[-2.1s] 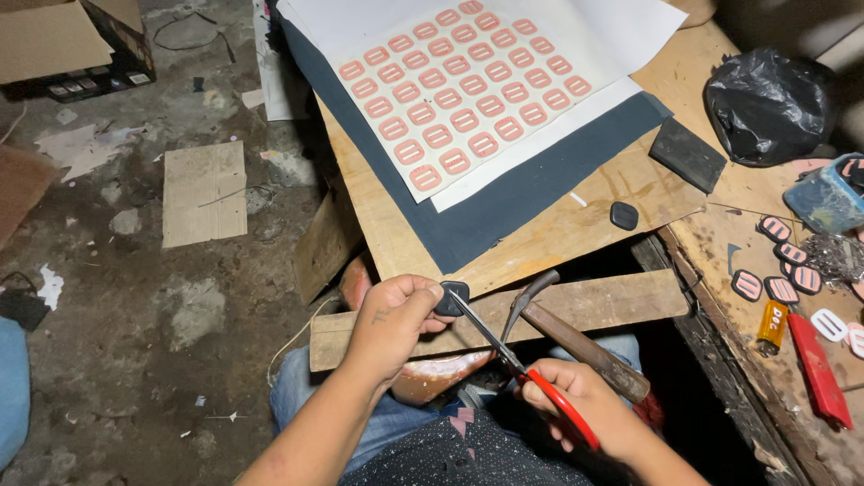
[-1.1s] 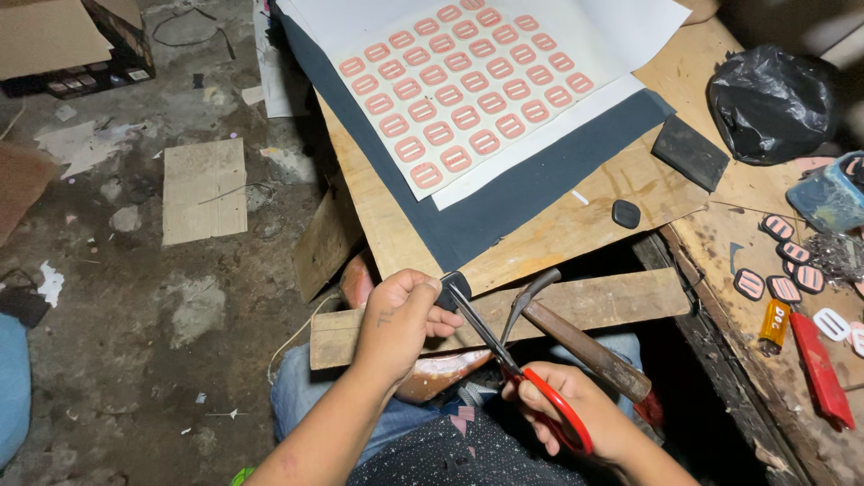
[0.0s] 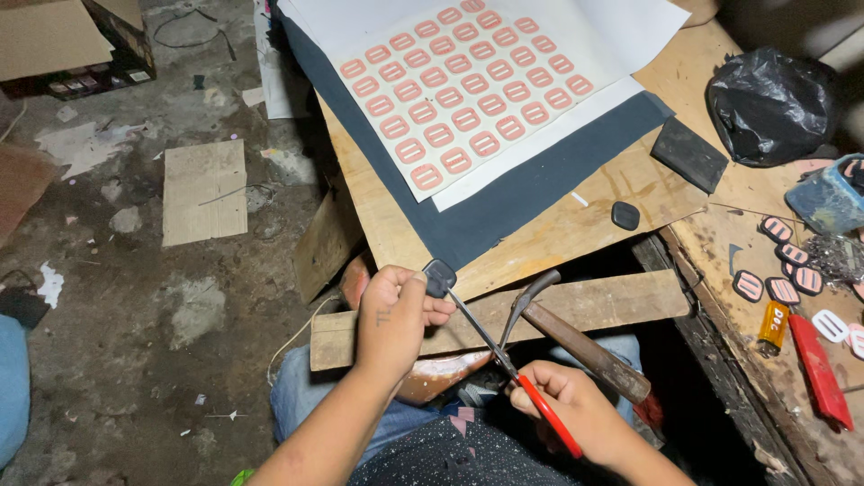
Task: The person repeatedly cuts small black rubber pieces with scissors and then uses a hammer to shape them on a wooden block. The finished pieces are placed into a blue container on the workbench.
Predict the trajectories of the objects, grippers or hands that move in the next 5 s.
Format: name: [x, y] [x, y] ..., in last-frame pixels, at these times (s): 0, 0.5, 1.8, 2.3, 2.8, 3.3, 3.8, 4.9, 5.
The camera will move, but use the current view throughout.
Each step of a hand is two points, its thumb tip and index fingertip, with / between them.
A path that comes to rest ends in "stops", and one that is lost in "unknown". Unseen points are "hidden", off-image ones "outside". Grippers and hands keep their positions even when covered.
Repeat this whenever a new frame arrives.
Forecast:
red-handled scissors: [514, 374] [514, 356] [510, 354] [505, 356] [508, 362] [512, 371] [748, 239] [759, 245] [759, 245]
small black rubber buckle piece: [439, 278] [451, 285] [450, 290] [448, 283] [451, 278] [448, 279] [451, 296] [502, 322] [501, 334]
left hand: [419, 274]/[425, 282] [443, 292]/[445, 278] [437, 295]/[432, 288] [440, 291]/[433, 293] [443, 289]/[436, 289] [439, 286]/[433, 287] [449, 304]/[446, 283] [499, 328]/[504, 312] [495, 329]/[493, 321]
right hand: [514, 391]/[515, 399] [512, 392]/[520, 388] [511, 391]/[534, 376] [509, 397]/[521, 371] [517, 381]/[501, 390] [510, 391]/[515, 401] [737, 264]/[771, 259] [516, 335]/[509, 302] [519, 334]/[516, 299]

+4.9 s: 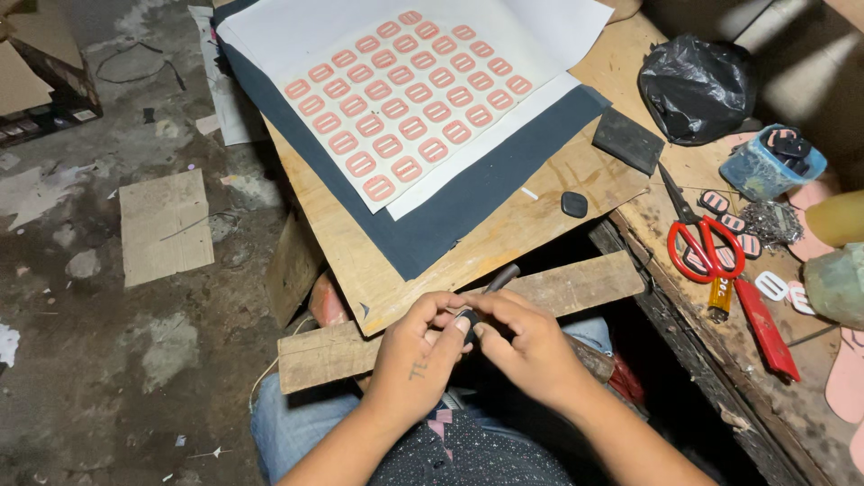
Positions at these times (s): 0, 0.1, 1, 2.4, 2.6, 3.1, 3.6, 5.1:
wooden-handled hammer: [543, 331] [543, 331] [528, 364] [531, 390] [541, 384] [539, 350] [531, 381] [537, 329]
small black rubber buckle piece: [464, 321] [466, 333] [447, 310] [479, 354] [461, 325] [481, 351] [458, 330] [460, 327]
left hand: [462, 328]/[466, 312] [459, 329]/[457, 321] [433, 312]/[435, 309] [465, 353]/[467, 350] [444, 329]/[444, 326] [468, 346]/[468, 336] [447, 331]/[447, 327] [466, 357]/[457, 339]
right hand: [480, 332]/[469, 301] [483, 330]/[476, 297] [499, 373]/[494, 341] [497, 389]/[504, 369] [495, 367]/[504, 355] [500, 353]/[499, 346] [483, 376]/[495, 359] [525, 342]/[541, 317]

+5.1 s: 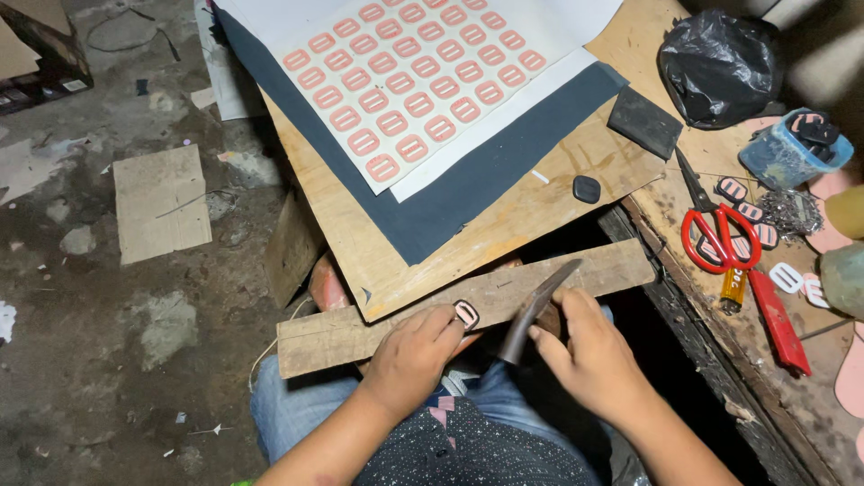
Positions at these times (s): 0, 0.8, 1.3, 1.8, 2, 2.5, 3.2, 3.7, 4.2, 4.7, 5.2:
wooden-handled hammer: [543, 317] [512, 335] [515, 318] [515, 330] [509, 336] [510, 325] [513, 337] [520, 328] [576, 345] [529, 378] [534, 363]
small black rubber buckle piece: [464, 315] [456, 314] [460, 313] [460, 313] [462, 312] [458, 315] [461, 314] [464, 312] [466, 311] [461, 314] [474, 343]
left hand: [470, 345]/[461, 327] [462, 336]/[447, 306] [463, 336]/[449, 309] [463, 334]/[449, 306] [462, 334]/[448, 305] [460, 335]/[442, 293] [462, 335]/[454, 310] [465, 337]/[456, 317] [451, 311]/[457, 307] [451, 311]/[460, 300] [462, 332]/[468, 320]
right hand: [531, 331]/[549, 305] [513, 351]/[493, 305] [513, 330]/[495, 286] [503, 341]/[496, 299] [494, 352]/[489, 312] [490, 338]/[486, 306] [503, 352]/[493, 307] [504, 342]/[502, 306] [537, 352]/[538, 325] [504, 376]/[488, 337] [513, 380]/[504, 360]

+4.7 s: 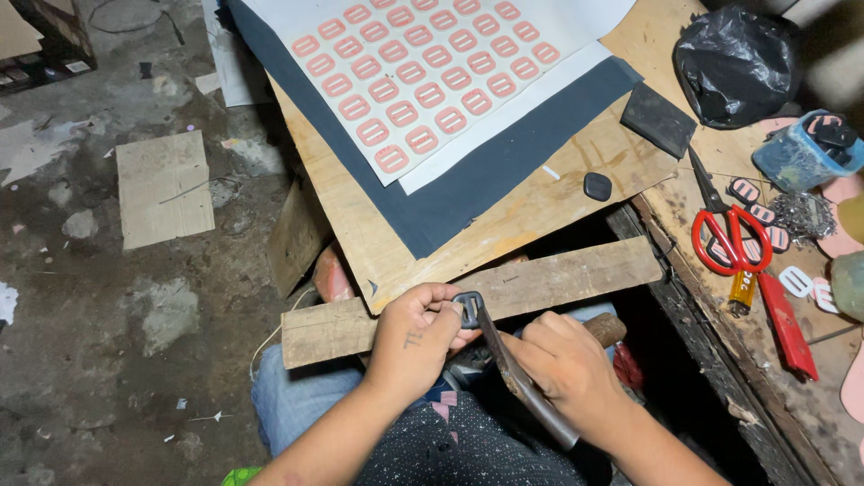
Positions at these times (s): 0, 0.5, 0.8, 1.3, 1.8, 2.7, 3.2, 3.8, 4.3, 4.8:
wooden-handled hammer: [535, 375] [541, 361] [532, 379] [529, 375] [528, 369] [529, 371] [536, 376] [537, 310] [544, 330] [537, 319]
small black rubber buckle piece: [467, 309] [480, 338] [470, 314] [481, 334] [473, 333] [467, 335] [479, 319] [469, 297] [470, 297] [474, 304]
left hand: [457, 306]/[466, 295] [468, 327]/[475, 315] [459, 309]/[467, 301] [469, 328]/[476, 318] [455, 325]/[466, 315] [455, 331]/[469, 323] [471, 326]/[476, 310] [472, 328]/[467, 306] [465, 329]/[465, 312] [472, 336]/[468, 318]
right hand: [510, 373]/[495, 333] [519, 377]/[510, 357] [505, 378]/[493, 347] [502, 388]/[512, 377] [504, 379]/[500, 365] [498, 376]/[496, 351] [512, 386]/[509, 358] [514, 324]/[518, 292] [508, 340]/[490, 303] [513, 332]/[510, 296]

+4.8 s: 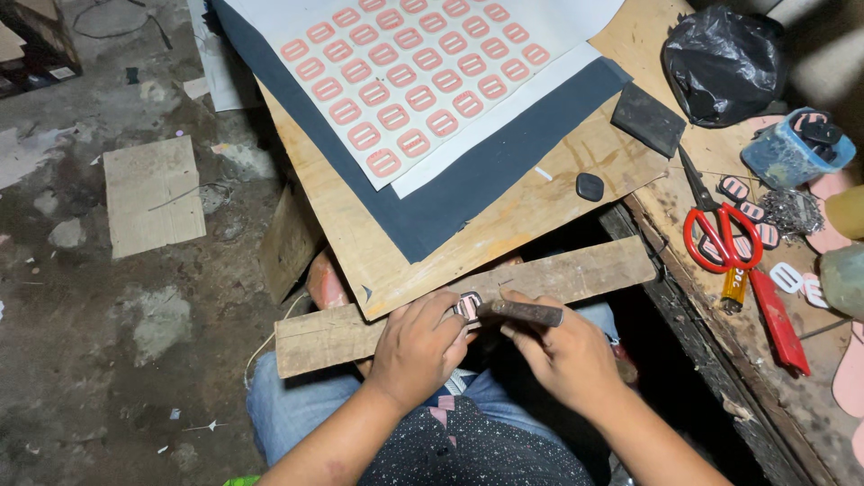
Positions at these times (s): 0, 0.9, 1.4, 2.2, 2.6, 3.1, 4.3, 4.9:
wooden-handled hammer: [532, 320] [513, 315] [548, 321] stops
small black rubber buckle piece: [468, 306] [462, 302] [472, 304] [471, 312] [537, 259] [822, 130] [854, 146] hidden
left hand: [468, 339]/[463, 321] [466, 338]/[462, 326] [471, 328]/[465, 309] [451, 306]/[455, 293] [452, 320]/[452, 306] [448, 332]/[445, 313] [441, 338]/[435, 321] [451, 335]/[443, 312]
right hand: [508, 334]/[505, 298] [482, 314]/[477, 279] [523, 314]/[520, 272] [507, 310]/[505, 290] [554, 261]/[551, 245] [846, 121]/[840, 124] [863, 142]/outside [657, 188]/[654, 181]

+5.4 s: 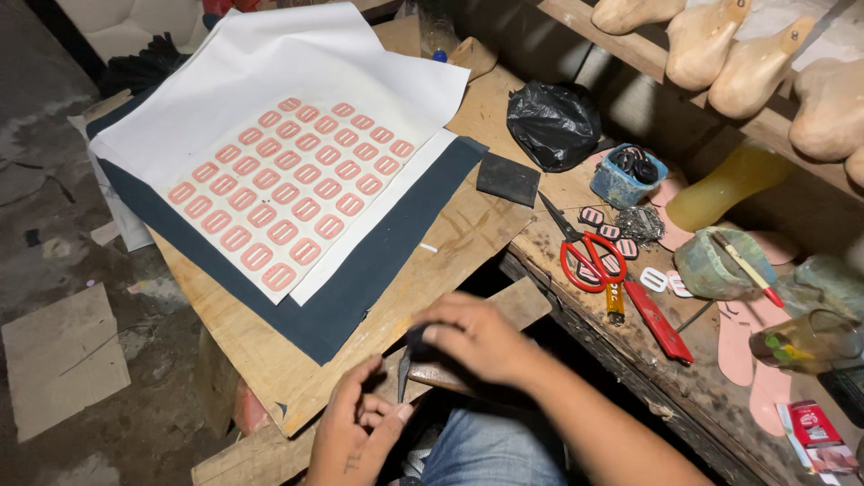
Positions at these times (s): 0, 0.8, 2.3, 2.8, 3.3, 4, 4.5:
red-handled scissors: [574, 238] [570, 233] [423, 390] [425, 393] [426, 402] [435, 405] [426, 402]
small black rubber buckle piece: [417, 336] [360, 362] [359, 330] [357, 328] [359, 339] [361, 347] [358, 335]
left hand: [403, 412]/[379, 363] [350, 368]/[348, 350] [348, 337]/[346, 328] [346, 337]/[341, 329] [348, 340]/[348, 328] [349, 341]/[355, 334] [348, 343]/[354, 336]
right hand: [431, 337]/[419, 325] [572, 252]/[595, 230] [445, 400]/[431, 422] [442, 409]/[433, 421] [442, 416]/[429, 429] [449, 430]/[445, 435] [450, 415]/[432, 433]

